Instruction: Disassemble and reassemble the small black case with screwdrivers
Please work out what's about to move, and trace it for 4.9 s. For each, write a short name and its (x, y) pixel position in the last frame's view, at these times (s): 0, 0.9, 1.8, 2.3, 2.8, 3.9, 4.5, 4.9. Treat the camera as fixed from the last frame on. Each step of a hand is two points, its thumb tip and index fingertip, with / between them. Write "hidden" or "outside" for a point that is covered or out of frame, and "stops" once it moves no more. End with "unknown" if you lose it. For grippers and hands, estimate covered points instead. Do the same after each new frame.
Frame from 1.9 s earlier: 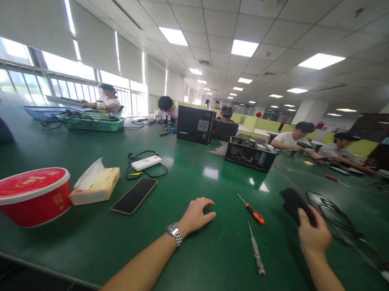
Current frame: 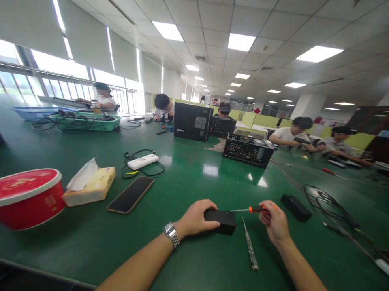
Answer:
orange and black screwdriver: (250, 209) (255, 211) (253, 208) (253, 208) (256, 210) (240, 190) (246, 192) (242, 192)
right hand: (266, 202)/(262, 207) (266, 203)/(264, 201) (265, 203)/(263, 200) (265, 204)/(263, 201) (266, 207)/(265, 204) (244, 178)/(242, 171) (240, 184)/(240, 180) (239, 185)/(238, 180)

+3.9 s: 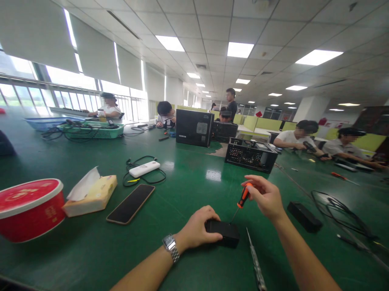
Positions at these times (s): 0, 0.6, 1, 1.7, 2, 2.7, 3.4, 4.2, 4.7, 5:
small black case: (222, 232) (223, 233) (223, 234) (224, 240) stops
orange and black screwdriver: (241, 203) (245, 208) (243, 207) (247, 212) (245, 211) (246, 212) (249, 212) stops
left hand: (222, 241)/(220, 226) (221, 241)/(221, 226) (222, 242)/(220, 226) (222, 250)/(222, 231) stops
right hand: (247, 186)/(244, 179) (243, 193)/(243, 189) (242, 195)/(241, 188) (253, 198)/(256, 191) (260, 198)/(256, 188) (256, 199)/(257, 191) (262, 199)/(261, 192) (264, 200)/(264, 192) (265, 200)/(264, 192) (261, 201)/(265, 194)

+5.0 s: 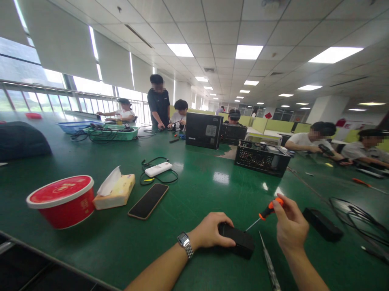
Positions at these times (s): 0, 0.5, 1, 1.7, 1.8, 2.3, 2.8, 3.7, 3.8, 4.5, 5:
right hand: (274, 203)/(278, 196) (273, 203)/(277, 195) (279, 203)/(278, 195) (272, 203)/(278, 197) (275, 204)/(278, 196) (276, 204)/(280, 194) (278, 205)/(279, 196) (282, 204)/(279, 196) (278, 204)/(279, 196) (281, 204)/(280, 196) (282, 204)/(278, 196)

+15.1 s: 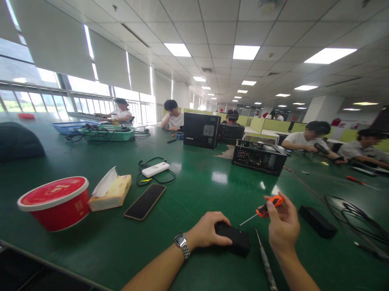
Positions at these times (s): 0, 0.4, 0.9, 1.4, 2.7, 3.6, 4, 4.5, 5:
small black case: (233, 238) (232, 238) (232, 238) (232, 238) (227, 227) stops
orange and black screwdriver: (261, 211) (255, 215) (251, 217) (250, 220) (243, 219) stops
clear-handled tester screwdriver: (265, 260) (265, 260) (265, 260) (265, 260) (265, 260) (251, 251) (237, 241) (240, 247) hidden
left hand: (233, 247)/(231, 230) (233, 249)/(230, 230) (233, 249)/(231, 229) (233, 249)/(230, 229) (226, 232)/(223, 220) stops
right hand: (267, 203)/(276, 193) (264, 205)/(270, 195) (258, 209)/(264, 197) (270, 212)/(264, 202) (254, 236)/(260, 237) (248, 250)/(249, 254) (243, 258)/(234, 258) (237, 274)/(229, 273) unknown

